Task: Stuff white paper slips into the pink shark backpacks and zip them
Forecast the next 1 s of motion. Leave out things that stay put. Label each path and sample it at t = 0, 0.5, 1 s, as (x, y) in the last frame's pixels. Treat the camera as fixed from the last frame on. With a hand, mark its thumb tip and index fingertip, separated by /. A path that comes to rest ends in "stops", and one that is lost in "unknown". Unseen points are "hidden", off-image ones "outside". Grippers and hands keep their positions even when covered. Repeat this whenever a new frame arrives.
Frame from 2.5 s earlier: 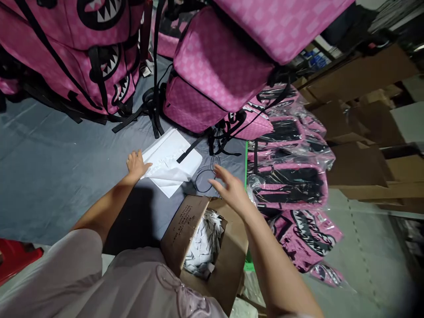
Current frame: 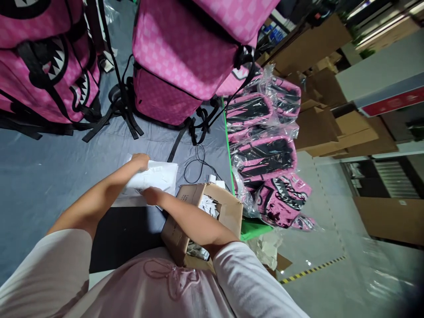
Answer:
left hand: (147, 171)/(149, 164) (143, 172)/(145, 171) (144, 199)/(140, 189)
right hand: (150, 200)/(142, 198) (149, 199)/(145, 199) (149, 189)/(146, 190)

